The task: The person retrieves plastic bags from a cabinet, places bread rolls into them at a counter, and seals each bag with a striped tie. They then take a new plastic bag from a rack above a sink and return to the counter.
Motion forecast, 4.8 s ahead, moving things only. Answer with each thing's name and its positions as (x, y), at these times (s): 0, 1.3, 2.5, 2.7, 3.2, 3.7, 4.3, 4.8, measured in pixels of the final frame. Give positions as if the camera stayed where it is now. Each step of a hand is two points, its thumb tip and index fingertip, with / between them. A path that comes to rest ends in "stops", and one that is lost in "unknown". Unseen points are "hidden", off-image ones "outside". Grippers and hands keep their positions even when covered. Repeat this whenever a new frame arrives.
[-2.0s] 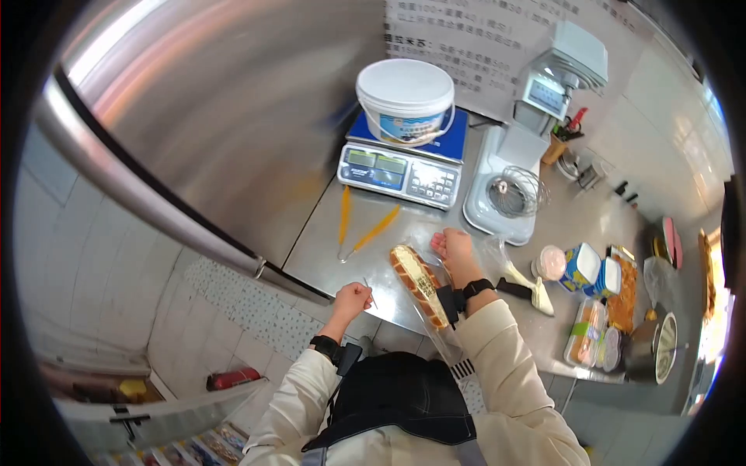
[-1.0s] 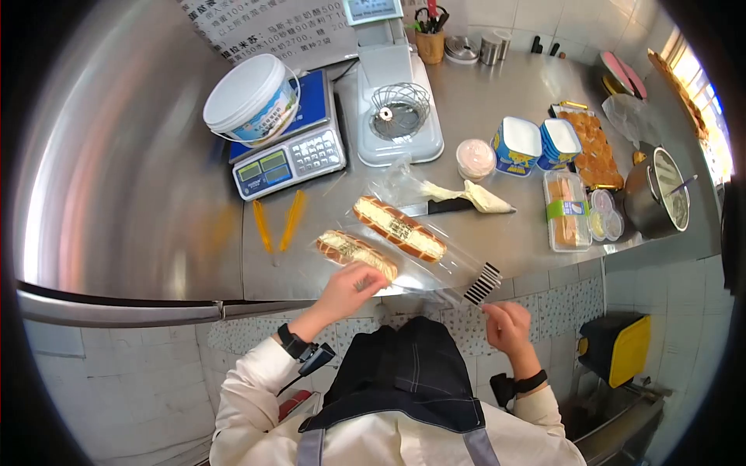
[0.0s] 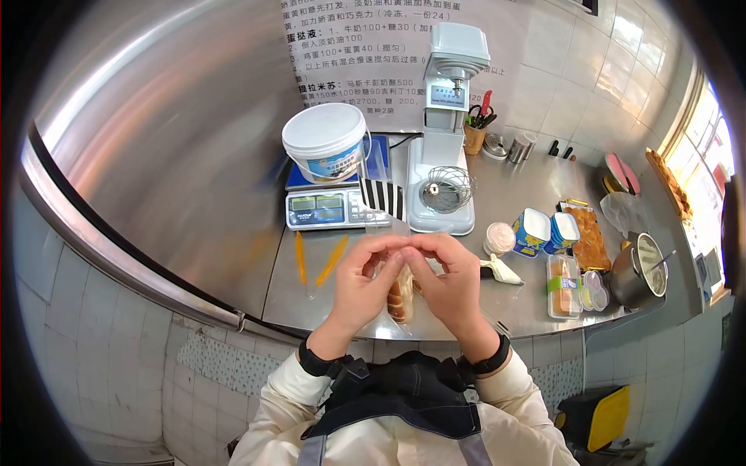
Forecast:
cream-filled bread roll in a clear bag with striped top: (400, 291) (393, 302) (386, 299) (388, 294) (381, 300) (388, 292) (372, 304) (386, 299)
left hand: (402, 258)/(402, 240) (379, 255)/(379, 242) (378, 259)/(372, 252) (378, 262)/(374, 252) (371, 258)/(371, 251) (368, 261)/(366, 253) stops
right hand: (409, 253)/(411, 242) (390, 262)/(414, 250) (384, 258)/(392, 251) (384, 257)/(390, 250) (382, 258)/(388, 251) (386, 264)/(384, 249) (384, 270)/(382, 260) (399, 251)/(409, 244)

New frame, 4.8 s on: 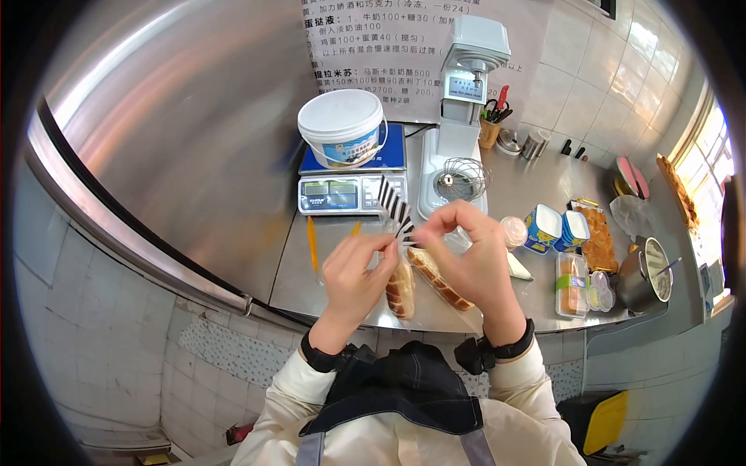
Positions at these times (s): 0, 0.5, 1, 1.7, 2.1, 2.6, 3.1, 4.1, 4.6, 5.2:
cream-filled bread roll in a clear bag with striped top: (400, 287) (387, 275) (400, 275) (410, 278) (405, 289) (407, 278) (361, 268) (269, 299) (295, 316) (348, 306)
left hand: (390, 245)/(386, 241) (383, 230)/(378, 225) (390, 231)/(385, 219) (394, 240)/(392, 233) (388, 243)/(386, 237) (384, 243)/(380, 237) (317, 242)/(308, 232) (231, 295)/(227, 293) (232, 293)/(230, 288) (300, 274)/(297, 269)
right hand: (425, 234)/(435, 228) (428, 223)/(433, 211) (403, 232)/(405, 220) (402, 241)/(408, 228) (406, 245)/(410, 237) (402, 248)/(409, 238) (386, 235)/(382, 227) (352, 304)/(353, 299) (355, 306)/(354, 301) (355, 288)/(358, 281)

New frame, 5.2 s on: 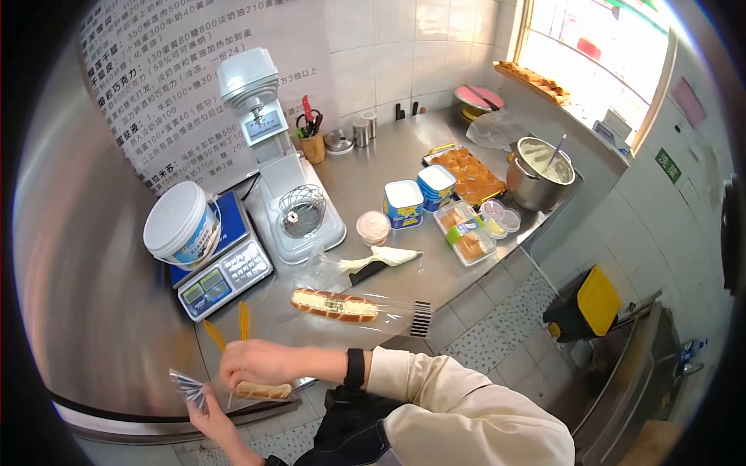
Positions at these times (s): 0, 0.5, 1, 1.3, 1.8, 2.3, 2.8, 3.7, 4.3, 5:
cream-filled bread roll in a clear bag with striped top: (256, 390) (269, 380) (251, 373) (252, 373) (247, 371) (256, 375) (255, 379) (256, 365) (255, 366) (255, 372)
thin twist tie: (230, 398) (234, 369) (227, 356) (225, 350) (231, 348) (237, 356) (236, 349) (238, 329) (237, 339) (234, 336)
left hand: (204, 388)/(201, 384) (239, 361)/(229, 356) (231, 359)/(224, 356) (230, 360)/(224, 356) (235, 354)/(222, 348) (238, 364)/(232, 364) (223, 362)/(223, 360) (232, 341)/(228, 338) stops
right hand: (236, 382)/(235, 376) (245, 361)/(243, 355) (234, 354)/(232, 332) (236, 355)/(226, 340) (239, 346)/(233, 343) (244, 348)/(236, 350) (243, 346)/(247, 339) (245, 328)/(246, 320) (237, 331)/(240, 333) (244, 336)/(233, 330)

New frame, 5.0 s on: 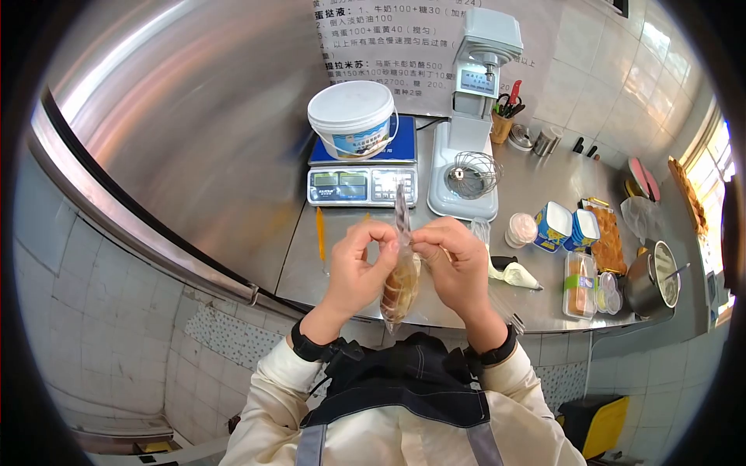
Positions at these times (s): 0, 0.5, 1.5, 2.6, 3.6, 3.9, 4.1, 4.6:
cream-filled bread roll in a clear bag with striped top: (400, 287) (412, 285) (384, 290) (337, 279) (347, 279) (346, 280) (347, 282) (335, 268)
cream-filled bread roll in a clear bag with striped top: (455, 273) (455, 273) (455, 273) (455, 273) (455, 273) (455, 273) (457, 268) (470, 264)
thin twist tie: (404, 241) (406, 241) (392, 257) hidden hidden hidden hidden hidden
left hand: (396, 245)/(392, 240) (399, 250)/(394, 247) (385, 263)/(384, 259) (344, 245)/(341, 248) (358, 224)/(356, 227) (355, 223)/(350, 221) (359, 223)/(356, 217) (429, 270)/(434, 255)
right hand: (417, 247)/(414, 235) (415, 244)/(417, 235) (393, 260)/(401, 251) (441, 305)/(440, 281) (514, 351)/(521, 350) (498, 344)/(493, 346) (502, 341)/(498, 345) (520, 283)/(524, 285)

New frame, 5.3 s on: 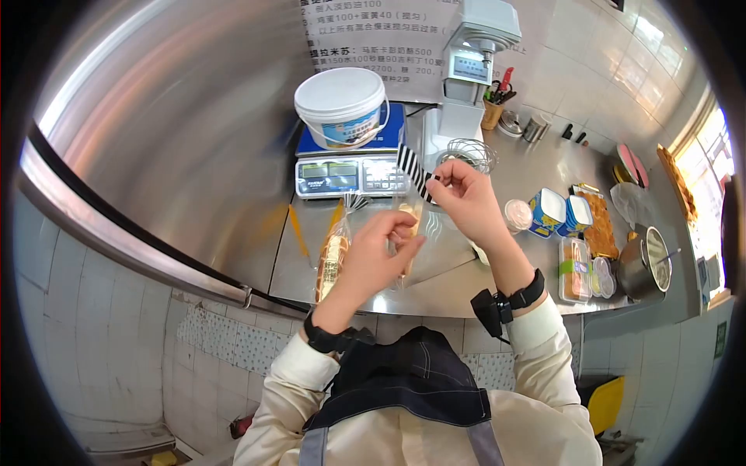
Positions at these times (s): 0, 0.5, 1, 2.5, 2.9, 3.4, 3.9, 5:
cream-filled bread roll in a clear bag with striped top: (406, 239) (393, 263) (394, 265) (393, 256) (392, 257) (391, 263) (393, 266) (401, 267)
left hand: (413, 238)/(408, 224) (399, 228)/(394, 222) (400, 231)/(396, 213) (392, 223)/(385, 208) (390, 225)/(389, 220) (392, 226)/(391, 214) (395, 229)/(393, 222) (394, 238)/(391, 230)
right hand: (429, 182)/(433, 183) (409, 226)/(414, 215) (404, 222)/(414, 198) (495, 258)/(486, 250) (426, 237)/(423, 224) (400, 228)/(397, 220) (402, 225)/(405, 218) (406, 234)/(411, 227)

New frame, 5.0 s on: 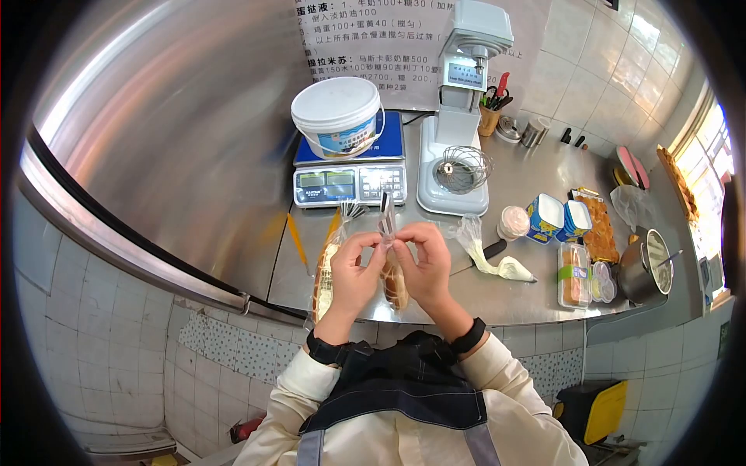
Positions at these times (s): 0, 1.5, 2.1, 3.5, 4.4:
cream-filled bread roll in a clear bag with striped top: (394, 275) (398, 279) (393, 280) (370, 309) (228, 257)
left hand: (384, 246)/(381, 239) (382, 251)/(375, 241) (377, 255)/(371, 242) (366, 274)/(372, 261) (201, 201)/(195, 206)
right hand: (396, 243)/(401, 236) (394, 249)/(398, 241) (392, 251)/(397, 242) (440, 163)/(431, 158) (396, 223)/(398, 220)

